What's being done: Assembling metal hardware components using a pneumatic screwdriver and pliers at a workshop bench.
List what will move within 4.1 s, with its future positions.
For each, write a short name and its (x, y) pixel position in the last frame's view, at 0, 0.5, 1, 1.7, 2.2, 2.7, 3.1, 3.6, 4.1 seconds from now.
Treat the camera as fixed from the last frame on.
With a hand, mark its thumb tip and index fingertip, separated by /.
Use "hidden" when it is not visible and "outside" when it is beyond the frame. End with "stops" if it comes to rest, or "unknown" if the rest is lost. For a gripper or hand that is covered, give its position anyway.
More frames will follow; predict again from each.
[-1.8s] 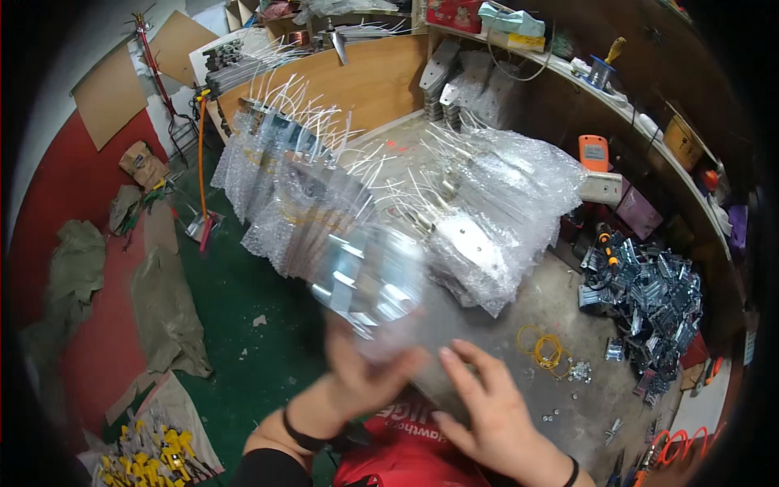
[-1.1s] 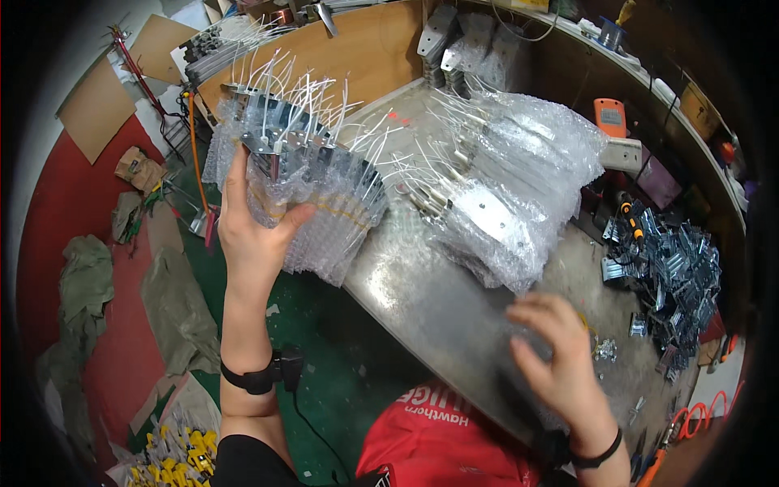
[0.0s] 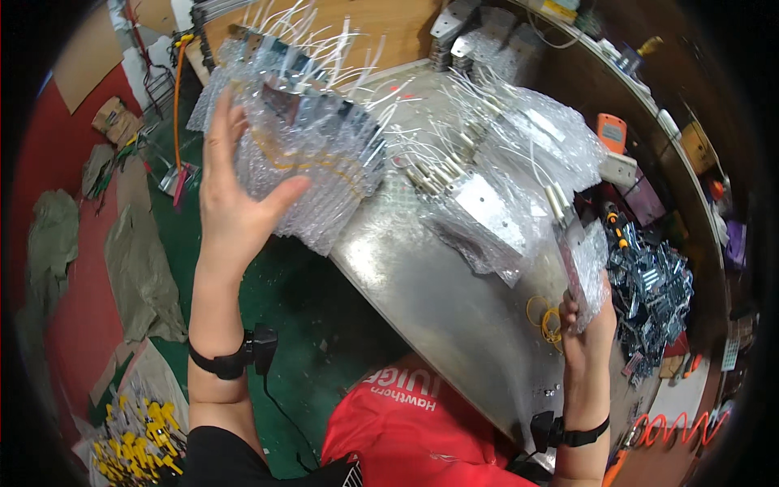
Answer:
bubble-wrapped heating plate with white wires: (582, 262) (520, 354) (554, 405) (572, 443) (578, 439) (572, 428) (562, 422) (563, 423) (555, 418)
ribbed metal bracket: hidden hidden (608, 326) (594, 411) (586, 412) (584, 402) (576, 394) (575, 395) (565, 389)
ribbed metal bracket: hidden hidden hidden (646, 414) (646, 414) (646, 414) (637, 410) (644, 397) (597, 381)
left hand: (306, 179)/(233, 93) (542, 360)/(530, 289) (570, 384)/(563, 372) (583, 435)/(578, 426) (593, 414)/(581, 424) (587, 396)/(569, 418) (578, 393)/(563, 411) (580, 395)/(563, 410) (569, 388)/(555, 407)
right hand: (598, 274)/(583, 273) (528, 374)/(519, 359) (600, 331)/(607, 330) (599, 423)/(606, 412) (585, 425)/(600, 409) (614, 421)/(617, 414) (629, 418)/(641, 414) (630, 408)/(653, 389) (625, 393)/(631, 375)

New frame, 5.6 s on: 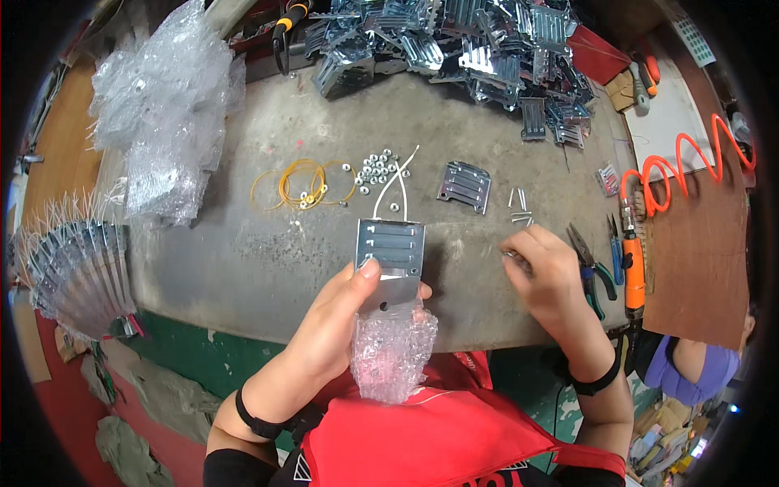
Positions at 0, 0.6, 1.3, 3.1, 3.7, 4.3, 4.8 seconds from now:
bubble-wrapped heating plate with white wires: (391, 308) (390, 314) (397, 320) (451, 326) (467, 322) stops
ribbed metal bracket: (389, 247) (388, 252) (399, 257) (472, 271) (500, 262) stops
ribbed metal bracket: (464, 186) (464, 186) (464, 186) (470, 182) (324, 265) (301, 264) (302, 263)
pair of silver screws: (509, 253) (496, 271) (476, 298) (453, 287) (476, 278) stops
left hand: (371, 256)/(410, 272) (369, 265)/(406, 277) (382, 273)/(419, 279) (450, 162)/(457, 152) (305, 274)/(301, 250) (282, 289)/(291, 245) (301, 277)/(288, 233)
right hand: (515, 260)/(514, 250) (489, 270)/(488, 257) (480, 308)/(478, 290) (443, 352)/(485, 278) (474, 339)/(508, 272) (472, 337)/(515, 271) (478, 338)/(504, 272)

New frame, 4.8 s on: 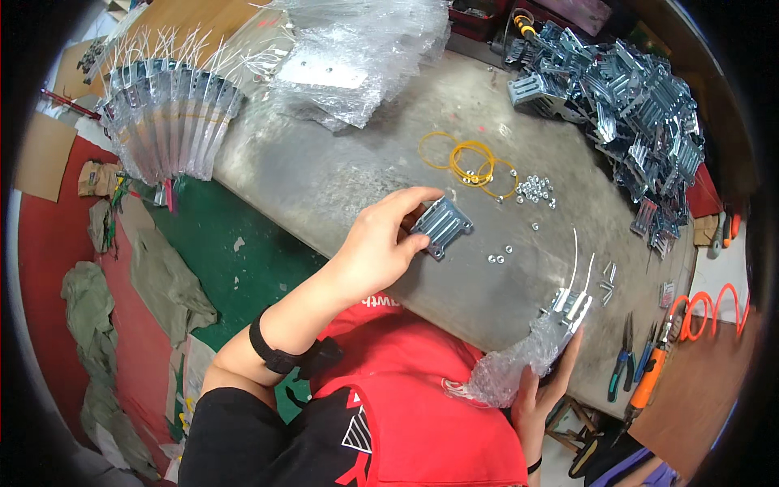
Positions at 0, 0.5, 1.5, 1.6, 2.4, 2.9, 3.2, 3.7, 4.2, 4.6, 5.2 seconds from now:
bubble-wrapped heating plate with white wires: (533, 347) (532, 346) (530, 350) (531, 349) (498, 268) hidden hidden hidden (527, 344) (528, 351) (530, 350)
ribbed metal bracket: (581, 312) (579, 312) (572, 310) (573, 310) hidden hidden hidden hidden (554, 306) (558, 313) (558, 315)
ribbed metal bracket: (442, 226) (441, 230) (558, 300) (559, 300) hidden hidden hidden hidden hidden (549, 303) (548, 303)
orange pneumatic screwdriver: (649, 376) (649, 376) (649, 376) (649, 376) (649, 376) (649, 376) (649, 376) (650, 351) (652, 416) (621, 373) (621, 371)
left hand: (424, 238)/(438, 195) (427, 238)/(437, 205) (548, 278)/(557, 273) (549, 277)/(558, 273) (486, 216)/(502, 194) (536, 307)/(550, 272) (529, 294)/(544, 264) (539, 303)/(555, 277) (511, 347)/(536, 314) (519, 354)/(544, 320) (518, 355)/(542, 323)
right hand: (533, 366)/(576, 323) (530, 368)/(578, 324) (521, 365)/(573, 321) (520, 365)/(572, 322) (486, 328)/(555, 290) (503, 312)/(568, 294) (568, 316)/(598, 299) (625, 340)/(648, 342) (649, 412)/(650, 383) (627, 375)/(629, 348) (625, 374)/(627, 348)

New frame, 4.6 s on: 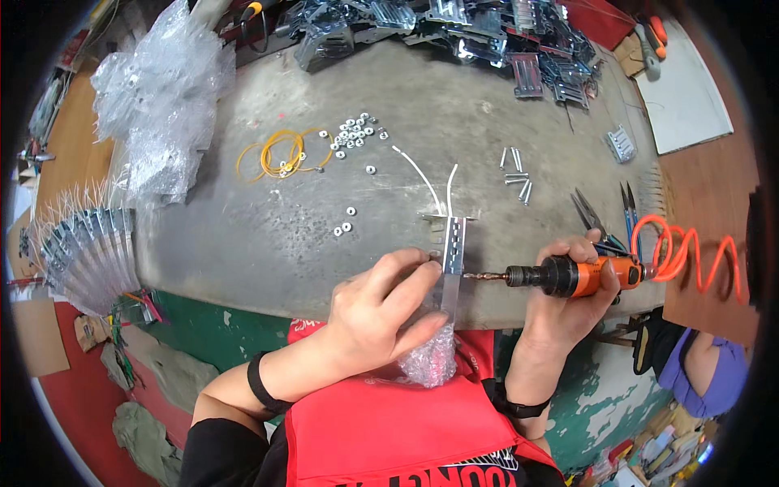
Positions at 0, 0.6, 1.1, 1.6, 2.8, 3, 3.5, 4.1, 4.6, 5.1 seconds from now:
ribbed metal bracket: (458, 246) (461, 247) (460, 247) (464, 247) (454, 251) (456, 256) (475, 244) (446, 246) (443, 253) (442, 255)
ribbed metal bracket: (438, 240) (440, 241) (441, 240) (444, 243) (437, 246) (439, 249) hidden hidden (426, 249) (424, 250)
orange pneumatic screwdriver: (596, 275) (594, 272) (590, 272) (588, 268) (589, 271) (589, 270) (592, 275) (596, 264) (587, 265) (583, 259)
pair of silver screws: hidden hidden hidden (439, 266) hidden hidden hidden hidden (421, 271) (419, 272)
small silver nut: (337, 231) (337, 231) (337, 231) (346, 232) (440, 277) (442, 281) hidden hidden hidden hidden
left hand: (437, 313)/(435, 264) (437, 315)/(437, 268) (445, 316)/(440, 267) (371, 255)/(357, 225) (428, 283)/(428, 272) (431, 285)/(431, 275) (445, 279)/(449, 267) (446, 299)/(418, 256) (442, 302)/(422, 256) (441, 305)/(421, 260)
right hand: (612, 269)/(600, 233) (609, 269)/(597, 235) (608, 270)/(599, 228) (608, 267)/(594, 226) (607, 274)/(597, 236) (611, 271)/(600, 236) (613, 272)/(608, 259) (616, 261)/(602, 229) (602, 253)/(589, 230) (598, 245)/(581, 227)

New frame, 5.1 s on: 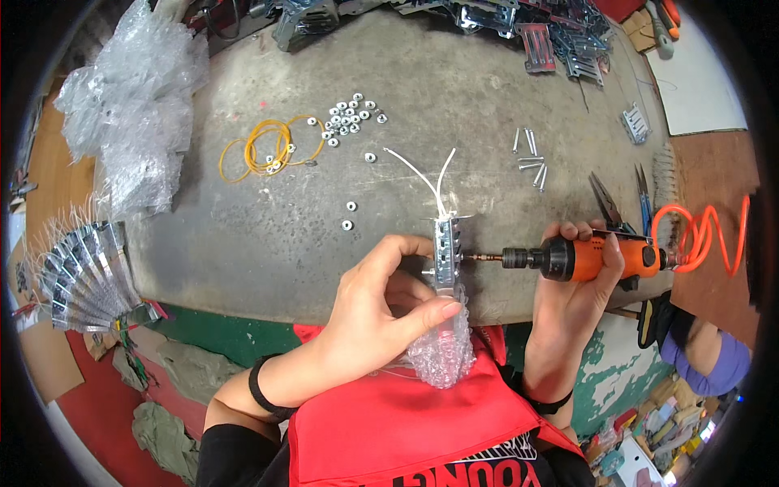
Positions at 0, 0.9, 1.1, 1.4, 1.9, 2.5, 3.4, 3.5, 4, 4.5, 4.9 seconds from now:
bubble-wrapped heating plate with white wires: (446, 304) (463, 316) (463, 316) (463, 316) (466, 316) (443, 326) (431, 320) (426, 320) (353, 292) stops
ribbed metal bracket: (453, 253) (480, 270) (480, 270) (480, 270) (479, 268) (450, 279) (444, 272) (444, 274) (406, 305) (404, 296) (402, 302)
ribbed metal bracket: (435, 252) (437, 272) (437, 272) (437, 272) (439, 268) (429, 274) hidden hidden hidden (402, 278) (401, 283)
orange pneumatic screwdriver: (602, 258) (607, 262) (608, 264) (604, 259) (604, 263) (591, 269) (592, 268) (603, 272) (670, 219) stops
teal-handled needle-nose pliers: (612, 215) (612, 215) (612, 215) (612, 215) (612, 215) (612, 215) (612, 215) (612, 215) (612, 215) (617, 273) (514, 311)
pair of silver screws: (428, 272) (447, 287) (447, 287) (447, 287) hidden hidden hidden hidden hidden hidden hidden
small silver nut: (347, 224) (386, 253) (394, 260) (408, 270) hidden hidden hidden hidden hidden hidden hidden
left hand: (454, 307)/(430, 258) (369, 248)/(361, 238) (372, 275)/(368, 260) (404, 277)/(398, 269) (424, 303)/(425, 291) (409, 299)/(416, 289) (400, 296)/(411, 271) (409, 331)/(404, 261) (328, 306)/(351, 266) (377, 307)/(375, 272) (386, 313)/(380, 274)
right hand: (615, 240)/(597, 217) (614, 246)/(593, 222) (620, 248)/(598, 225) (617, 242)/(592, 219) (621, 245)/(598, 221) (612, 251)/(589, 235) (611, 251)/(586, 222) (616, 256)/(594, 223) (660, 243)/(686, 213) (610, 303)/(623, 263) (527, 327)/(549, 281)

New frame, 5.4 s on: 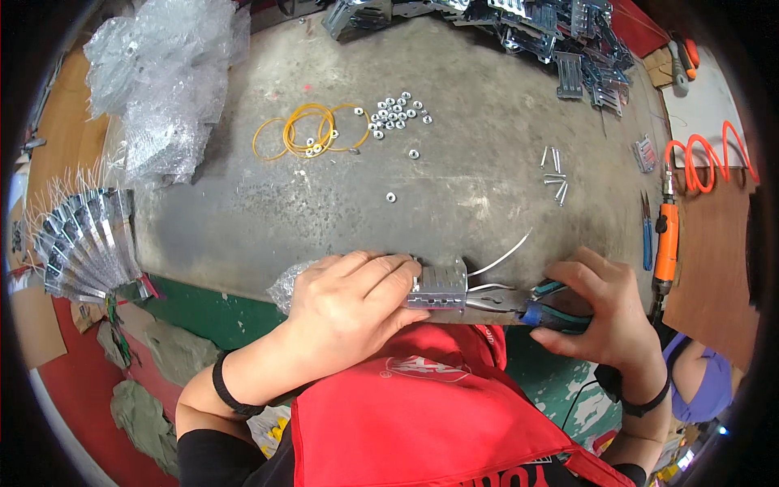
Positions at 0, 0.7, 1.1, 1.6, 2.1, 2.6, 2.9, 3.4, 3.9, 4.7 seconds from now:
bubble-wrapped heating plate with white wires: (383, 286) (391, 286) (391, 286) (400, 279) (389, 279) (372, 270) (365, 295) (334, 266) (193, 268) (194, 269)
ribbed metal bracket: (437, 302) (437, 296) (435, 298) (439, 286) (434, 285) (438, 255) (423, 283) hidden hidden hidden
ribbed metal bracket: (439, 275) (440, 271) (436, 274) (433, 265) (435, 265) (415, 281) (401, 292) (381, 308) (246, 316) (224, 335)
teal-handled needle-nose pliers: (531, 306) (511, 318) (534, 314) (512, 288) (510, 296) (480, 299) (624, 262) (581, 321) stops
left hand: (417, 310)/(412, 271) (418, 301)/(408, 267) (411, 304)/(407, 269) (411, 288)/(390, 263) (414, 300)/(402, 258) (385, 272)/(392, 240) (365, 285)/(375, 245) (308, 264)/(293, 177) (176, 264)/(208, 198) (221, 319)/(243, 267)
right hand: (537, 330)/(553, 278) (504, 340)/(534, 300) (536, 326)/(556, 296) (504, 313)/(525, 278) (515, 315)/(537, 284) (517, 333)/(543, 291) (608, 272)/(639, 252) (377, 328)/(374, 298) (256, 325)/(259, 295) (320, 144)/(337, 131)

